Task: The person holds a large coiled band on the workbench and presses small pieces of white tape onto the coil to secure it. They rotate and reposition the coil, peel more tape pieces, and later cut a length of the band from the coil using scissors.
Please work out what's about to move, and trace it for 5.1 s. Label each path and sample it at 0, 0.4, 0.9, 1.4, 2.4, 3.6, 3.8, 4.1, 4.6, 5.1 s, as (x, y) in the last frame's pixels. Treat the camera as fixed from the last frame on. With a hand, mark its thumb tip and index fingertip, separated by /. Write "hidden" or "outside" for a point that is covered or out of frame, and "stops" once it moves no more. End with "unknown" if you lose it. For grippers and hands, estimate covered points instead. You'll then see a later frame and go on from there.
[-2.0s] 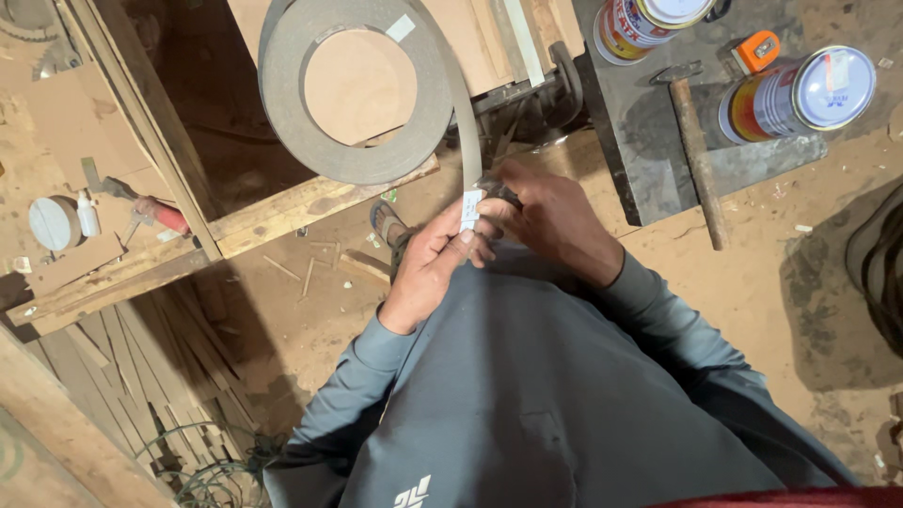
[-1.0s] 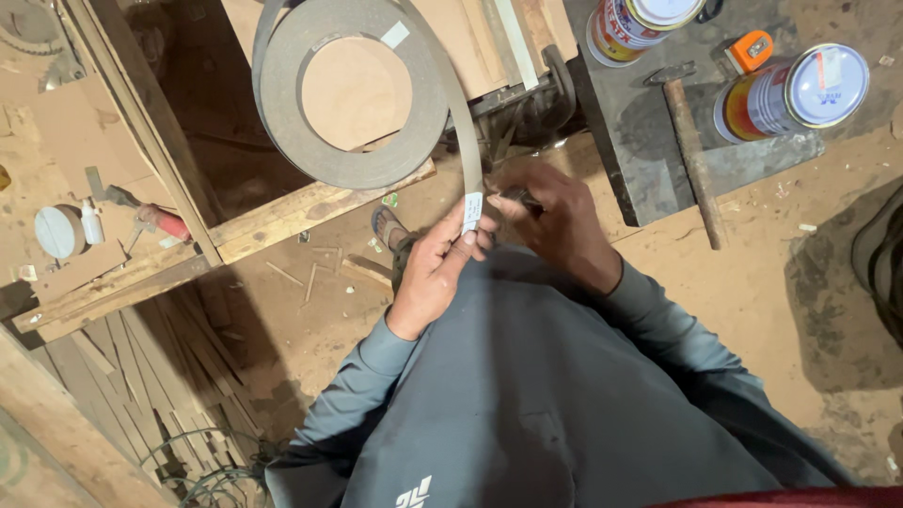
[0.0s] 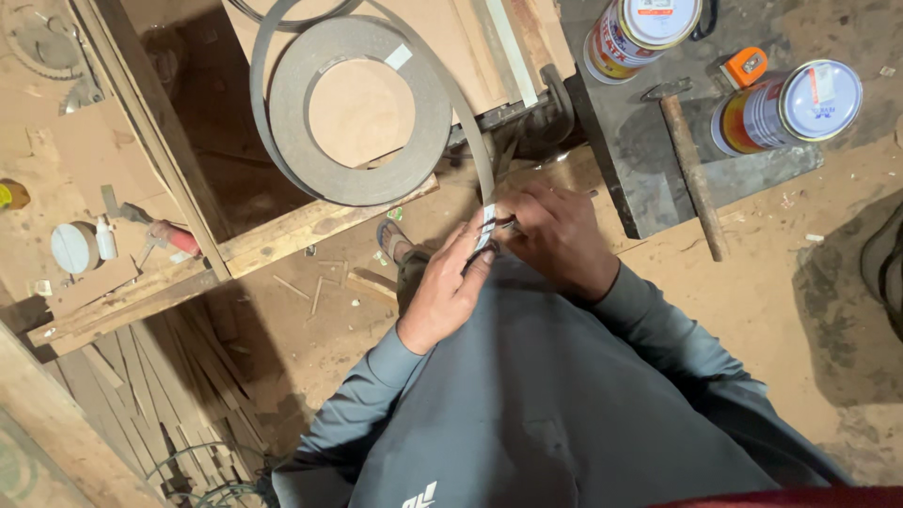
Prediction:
dark metal blade: (508, 222) (515, 215) (534, 213) (525, 212) (534, 219) (586, 183) (569, 173) (526, 188) (522, 199) (561, 192)
left hand: (488, 256)/(486, 209) (476, 193)/(506, 184) (486, 190)/(508, 187) (474, 178)/(501, 181) (448, 158)/(486, 158) (445, 152)/(476, 160) (479, 158)/(484, 164) (490, 161)/(488, 163) (488, 162)/(484, 167) (496, 162)/(495, 167)
right hand: (499, 232)/(502, 207) (493, 227)/(502, 206) (512, 226)/(514, 212) (489, 220)/(502, 198) (504, 228)/(516, 223) (560, 181)/(566, 180) (546, 176)/(554, 169) (508, 185)/(509, 171) (522, 200)/(520, 176) (531, 182)/(539, 176)

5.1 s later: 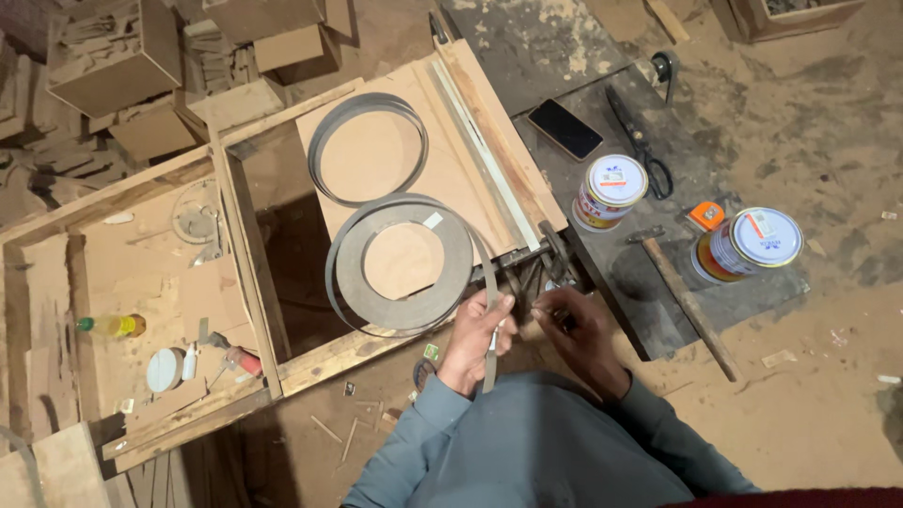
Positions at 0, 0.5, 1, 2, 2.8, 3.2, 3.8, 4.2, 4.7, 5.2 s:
dark metal blade: (562, 320) (548, 327) (520, 335) (510, 335) (508, 340) (525, 314) (517, 314) (525, 321) (551, 318) (534, 323)
left hand: (509, 299)/(508, 303) (480, 287)/(506, 296) (473, 295)/(512, 296) (474, 301)/(505, 319) (474, 302)/(502, 318) (499, 313)/(497, 311) (499, 316)/(501, 314) (501, 319)/(497, 315) (489, 281)/(492, 296) (470, 358)/(483, 342)
right hand: (536, 313)/(542, 308) (538, 327)/(531, 319) (514, 346)/(511, 320) (503, 346)/(507, 330) (501, 353)/(496, 327) (526, 321)/(532, 315) (524, 326)/(518, 306) (523, 323)/(512, 310) (530, 329)/(534, 327) (512, 331)/(518, 325)

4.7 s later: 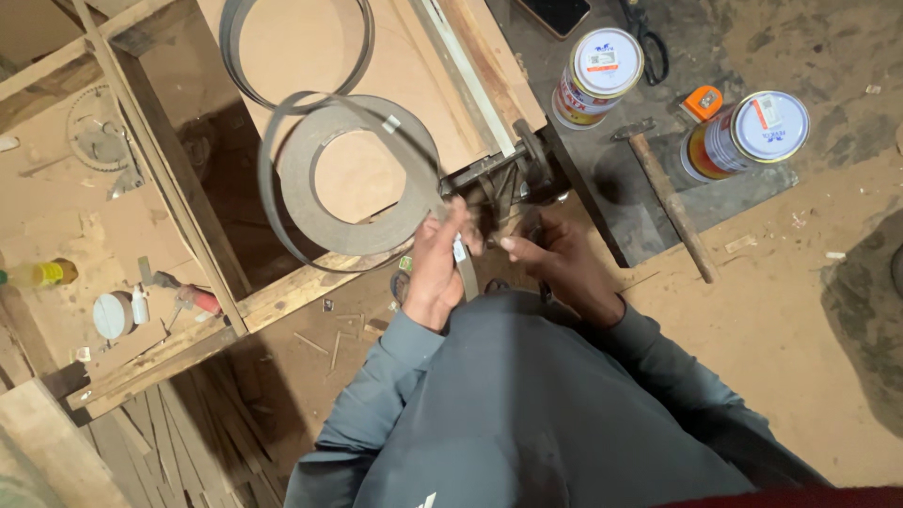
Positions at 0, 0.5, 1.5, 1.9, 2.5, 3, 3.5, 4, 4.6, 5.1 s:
large coil of grey edge band: (356, 176) (361, 176) (366, 169) (366, 164) (355, 165) (342, 164) (339, 164) (339, 166) (342, 169) (402, 148)
dark metal blade: (531, 233) (512, 237) (552, 366) (559, 330) (563, 291) (522, 282) (528, 296) (525, 297) (524, 302) (510, 299)
left hand: (459, 195)/(464, 211) (443, 278)/(457, 258) (483, 243)/(479, 244) (497, 247)/(499, 251) (499, 261)/(527, 250) (489, 283)/(503, 284) (484, 292)/(494, 294) (483, 296)/(498, 293) (487, 294)/(503, 292) (497, 278)/(519, 269)
right hand: (508, 247)/(513, 244) (488, 248)/(494, 240) (530, 333)/(533, 342) (542, 303)/(534, 310) (554, 296)/(554, 283) (511, 289)/(517, 296) (518, 301)/(524, 320) (512, 299)/(527, 324) (509, 298)/(518, 310) (495, 284)/(498, 293)

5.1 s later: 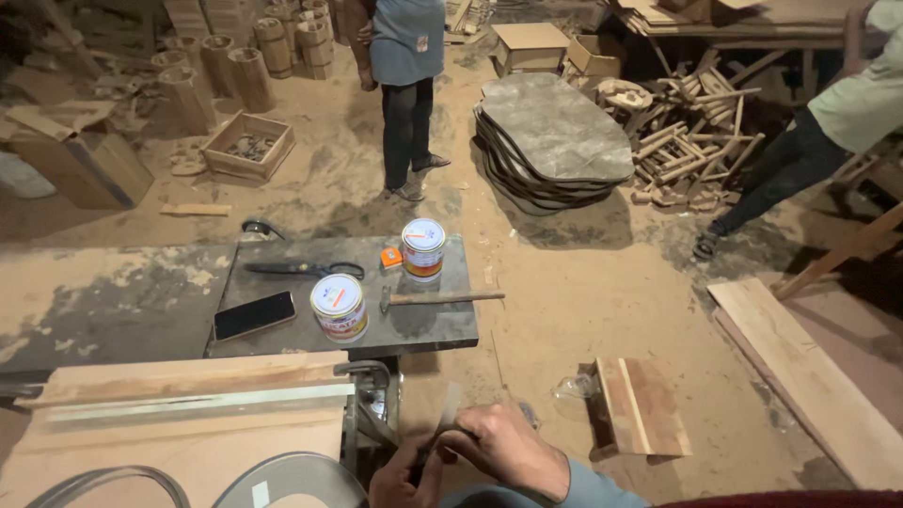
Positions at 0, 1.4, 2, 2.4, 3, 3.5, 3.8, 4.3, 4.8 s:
large coil of grey edge band: (289, 488) outside outside outside outside outside outside stops
dark metal blade: (459, 435) (464, 435) (465, 435) (469, 437) (479, 426) (466, 437) (465, 433) (471, 428) (482, 430)
left hand: (440, 451)/(439, 429) (445, 460)/(449, 450) (452, 450)/(452, 431) (453, 454)/(444, 427) (439, 448)/(431, 429) (433, 456)/(417, 427) (431, 449)/(421, 429) (433, 450)/(429, 430) (418, 442)/(412, 422)
right hand: (442, 442)/(451, 445) (455, 450)/(459, 452) (459, 440)/(462, 450) (459, 444)/(463, 452) (472, 434)/(479, 429) (443, 446)/(437, 432) (445, 441)/(445, 429) (452, 439)/(456, 428) (460, 440)/(464, 436)

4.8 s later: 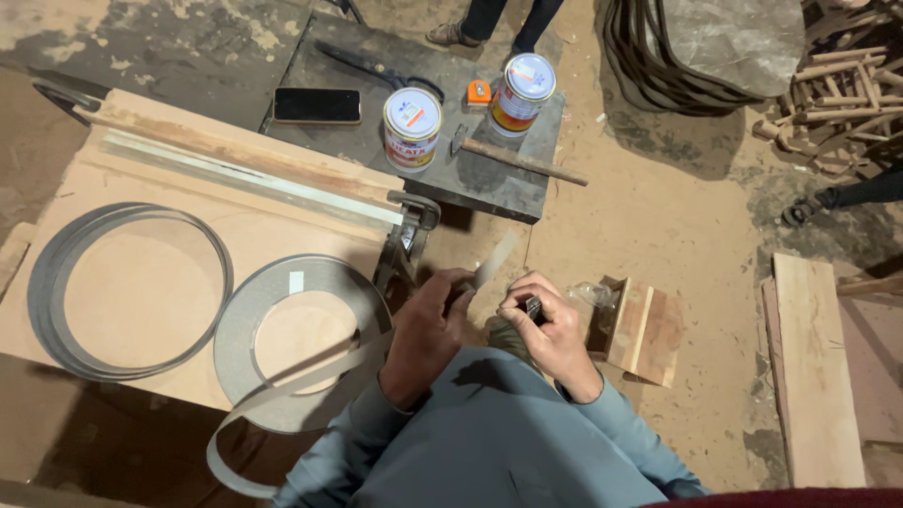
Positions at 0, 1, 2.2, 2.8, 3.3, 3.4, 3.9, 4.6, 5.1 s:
dark metal blade: (532, 308) (522, 301) (540, 330) (537, 334) (533, 334) (529, 330) (512, 330) (575, 300) (574, 274)
left hand: (468, 295)/(468, 275) (478, 299)/(473, 291) (483, 313)/(478, 310) (489, 325)/(474, 304) (499, 327)/(500, 320) (496, 324)/(498, 315) (491, 325)/(492, 311) (461, 303)/(471, 272) (488, 313)/(488, 293)
right hand: (506, 308)/(512, 306) (497, 300)/(495, 299) (511, 326)/(517, 315) (505, 330)/(504, 326) (501, 327)/(508, 319) (499, 323)/(503, 313) (520, 332)/(508, 311) (537, 291)/(554, 291) (547, 266)/(548, 260)

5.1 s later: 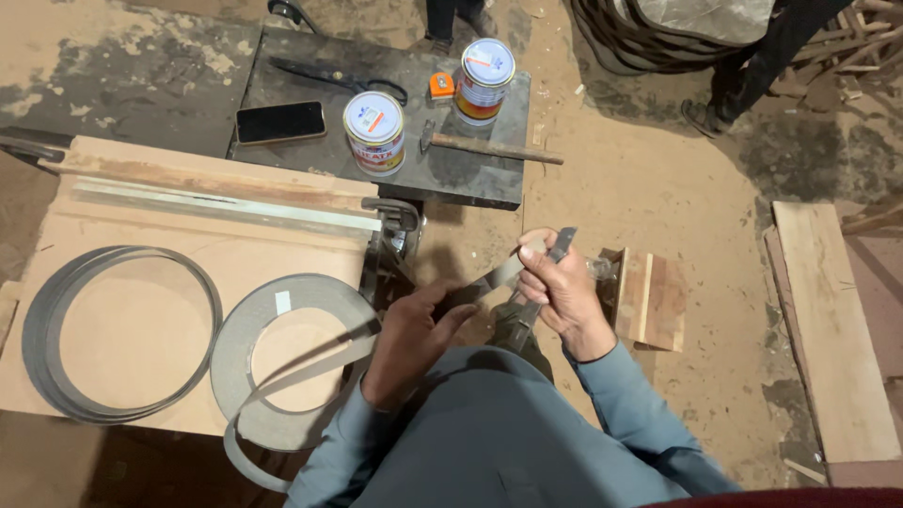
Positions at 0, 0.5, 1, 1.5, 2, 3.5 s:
dark metal blade: (555, 257) (510, 281) (500, 269) (501, 267) (505, 269) (514, 292)
left hand: (471, 309)/(469, 289) (464, 293)/(460, 268) (467, 300)/(465, 272) (474, 304)/(474, 277) stops
right hand: (526, 254)/(527, 246) (536, 265)/(507, 272) (497, 275)/(499, 279) (500, 272)/(498, 275) (506, 274)/(507, 285) (491, 283)/(507, 275)

